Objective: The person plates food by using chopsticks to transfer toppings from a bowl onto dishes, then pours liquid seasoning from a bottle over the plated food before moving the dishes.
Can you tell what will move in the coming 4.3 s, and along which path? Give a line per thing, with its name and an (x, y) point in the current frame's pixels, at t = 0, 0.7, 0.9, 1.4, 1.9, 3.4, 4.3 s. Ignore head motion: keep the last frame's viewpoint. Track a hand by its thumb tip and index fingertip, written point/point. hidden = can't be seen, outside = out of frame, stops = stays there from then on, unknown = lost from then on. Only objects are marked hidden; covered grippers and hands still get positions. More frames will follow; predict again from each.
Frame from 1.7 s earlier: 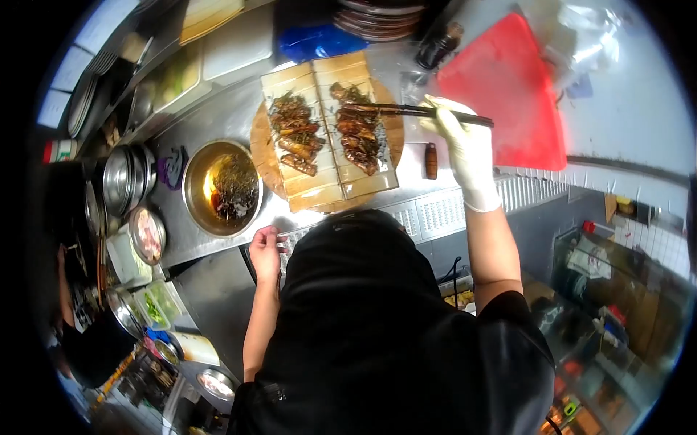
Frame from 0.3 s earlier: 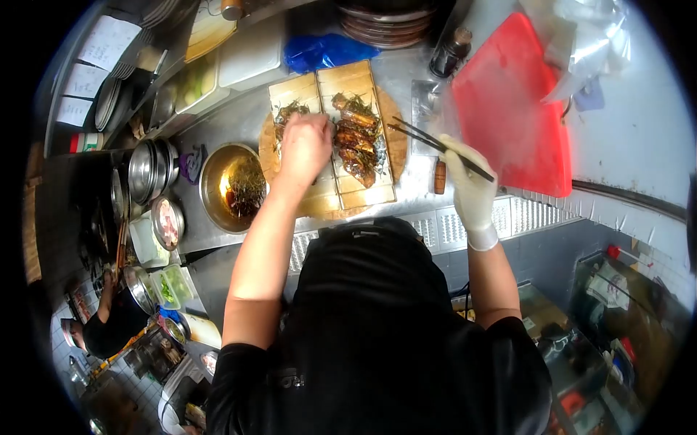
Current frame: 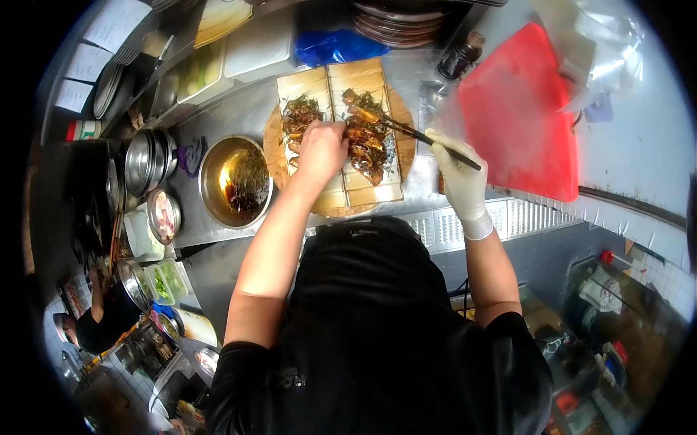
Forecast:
dark chopsticks: (420, 136) (429, 169) (413, 166) (334, 160) (304, 180) (308, 162) (351, 141)
steel bowl of sauce and toppings: (236, 182) (236, 182) (236, 182) (244, 178) (244, 179) (246, 152) (235, 156)
left hand: (343, 139)/(343, 131) (319, 184)/(315, 167) (242, 203)/(234, 192) (226, 226)/(223, 224) (232, 225)/(231, 221) (228, 217)/(228, 209) (226, 214)/(225, 206)
right hand: (435, 148)/(433, 135) (449, 181)/(447, 165) (440, 180)/(438, 162) (350, 167)/(350, 147) (320, 192)/(326, 170) (321, 156)/(318, 148) (365, 133)/(360, 129)

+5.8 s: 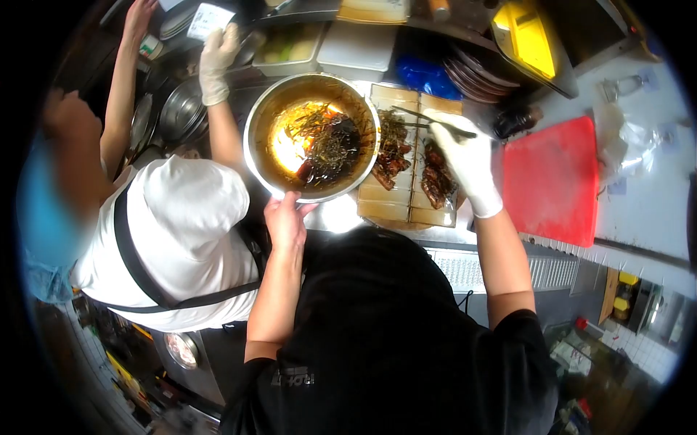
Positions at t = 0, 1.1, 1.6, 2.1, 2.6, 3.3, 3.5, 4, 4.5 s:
dark chopsticks: (433, 123) (425, 156) (460, 157) (457, 144) (446, 121) (408, 140) (411, 153) (434, 172) (474, 169)
steel bowl of sauce and toppings: (311, 138) (320, 135) (312, 130) (312, 130) (312, 130) (332, 125) (337, 125) (351, 115) (390, 116)
left hand: (295, 192)/(295, 186) (297, 191)/(298, 185) (294, 184)/(293, 179) (294, 185)/(293, 179) (295, 185)/(295, 179) (308, 183)/(312, 177) (312, 182)/(316, 174) (323, 174)/(328, 167) (350, 169)/(355, 161)
right hand: (436, 126)/(434, 113) (450, 154)/(439, 147) (487, 154)/(475, 148) (471, 138)/(465, 135) (456, 123)/(455, 114) (414, 140)/(408, 133) (397, 156)/(390, 144) (431, 171)/(429, 154) (494, 173)/(484, 164)

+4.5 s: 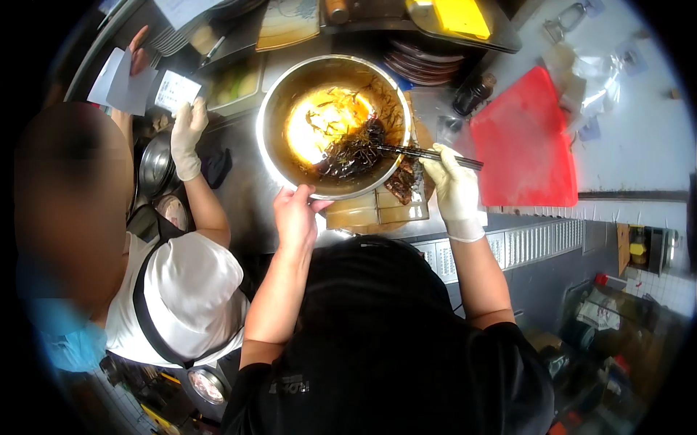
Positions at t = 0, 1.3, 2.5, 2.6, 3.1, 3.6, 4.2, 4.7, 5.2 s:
dark chopsticks: (427, 154) (452, 149) (426, 148) (400, 160) (396, 138) (403, 151) (442, 143) (453, 143) (433, 139)
steel bowl of sauce and toppings: (333, 127) (317, 124) (319, 124) (324, 126) (320, 121) (321, 122) (334, 119) (322, 116) (328, 117)
left hand: (308, 186)/(312, 177) (298, 181)/(298, 174) (303, 187)/(309, 183) (309, 186)/(312, 179) (310, 172)/(313, 165) (308, 176)/(310, 174) (316, 174)/(317, 168) (304, 171)/(304, 165) (311, 173)/(314, 165)
right hand: (448, 152)/(437, 147) (461, 151)/(456, 142) (427, 151)/(422, 138) (392, 162)/(385, 152) (399, 135)/(394, 121) (412, 151)/(407, 144) (468, 143)/(458, 136) (459, 145)/(456, 137) (442, 143)/(438, 129)

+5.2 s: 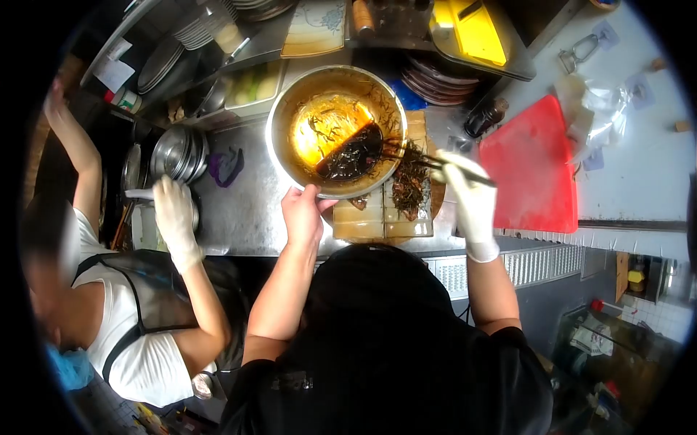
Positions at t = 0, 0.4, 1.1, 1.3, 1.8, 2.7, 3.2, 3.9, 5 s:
dark chopsticks: (438, 163) (420, 168) (436, 171) (428, 177) (438, 167) (458, 168) (458, 188) (464, 190) (306, 171)
steel bowl of sauce and toppings: (337, 132) (345, 133) (350, 133) (351, 132) (352, 135) (328, 128) (328, 132) (327, 133) (313, 157)
left hand: (316, 185)/(319, 178) (320, 187)/(324, 181) (325, 186)/(329, 180) (325, 185)/(330, 179) (325, 187)/(328, 179) (307, 182)/(308, 179) (307, 183)/(308, 176) (306, 184)/(307, 181) (295, 211)/(293, 210)
right hand: (446, 168)/(443, 154) (420, 171)/(414, 159) (437, 169)/(432, 155) (433, 176)/(428, 165) (456, 169)/(449, 162) (475, 173)/(470, 165) (467, 190)/(465, 181) (474, 196)/(473, 186) (347, 192)/(318, 170)

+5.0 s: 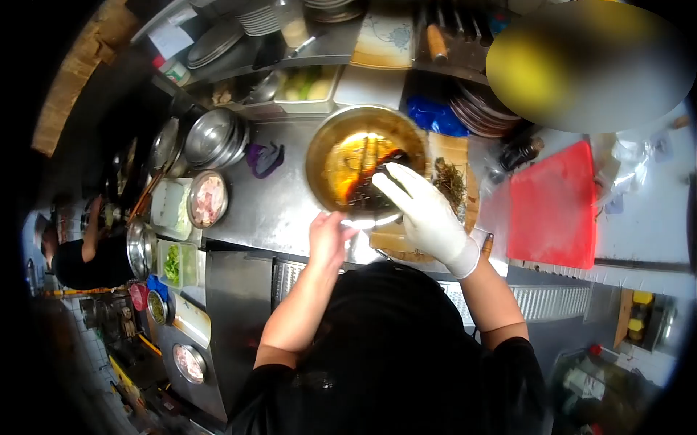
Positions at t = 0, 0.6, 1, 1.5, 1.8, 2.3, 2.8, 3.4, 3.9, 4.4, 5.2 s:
dark chopsticks: (376, 177) (298, 211) (300, 195) (300, 195) (300, 195) (300, 195) (287, 195) (276, 204) (273, 205) (262, 193) hidden
steel bowl of sauce and toppings: (366, 165) (294, 196) (302, 180) (302, 180) (302, 180) (302, 180) (300, 180) (290, 186) (287, 188) (272, 177) (270, 176)
purple and grey cloth: (265, 159) (265, 159) (265, 159) (260, 164) (258, 224) (334, 246) (332, 227) (334, 215) (343, 167) (343, 176) (343, 176)
left hand: (342, 214)/(340, 213) (287, 235)/(287, 232) (273, 213)/(281, 214) (253, 184)/(251, 176) (253, 238)/(250, 235) (302, 240)/(304, 241) (284, 215)/(276, 206) (262, 213)/(252, 195) (259, 215)/(255, 201) (251, 207)/(255, 207) (271, 63)/(235, 61)
right hand: (406, 203)/(385, 178) (457, 207)/(460, 181) (404, 225)/(403, 199) (365, 250)/(362, 228) (320, 252)/(317, 243) (333, 235)/(332, 236) (326, 212)/(332, 200) (322, 192)/(327, 188) (325, 153)/(350, 136) (364, 212)/(380, 188) (492, 287)/(512, 277)

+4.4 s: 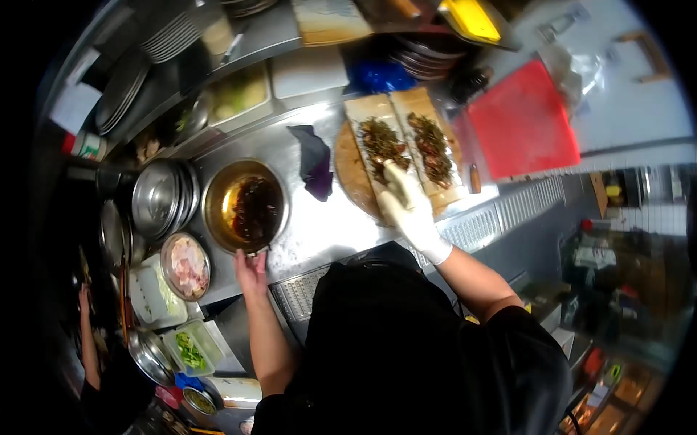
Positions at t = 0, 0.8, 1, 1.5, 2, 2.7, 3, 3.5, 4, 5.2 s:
clear seasoning bottle: hidden (213, 9) (213, 9) (198, 9) (335, 132) (388, 158) (394, 152) (370, 125) (413, 154) (432, 129)
left hand: (241, 249)/(244, 247) (218, 71)/(168, 87) (201, 43)/(153, 54) (221, 9)/(186, 12) (330, 148)/(328, 108) (389, 165)/(396, 152) (392, 154)/(395, 145) (368, 127)/(375, 119) (398, 156)/(415, 147) (434, 129)/(440, 119)
right hand: (386, 195)/(391, 164) (509, 210)/(520, 194) (518, 218)/(528, 205) (495, 248)/(508, 236) (487, 260)/(502, 248) (503, 289)/(516, 279) (505, 289)/(518, 279) (501, 293)/(515, 284) (500, 296)/(514, 287) (516, 301)/(527, 292)

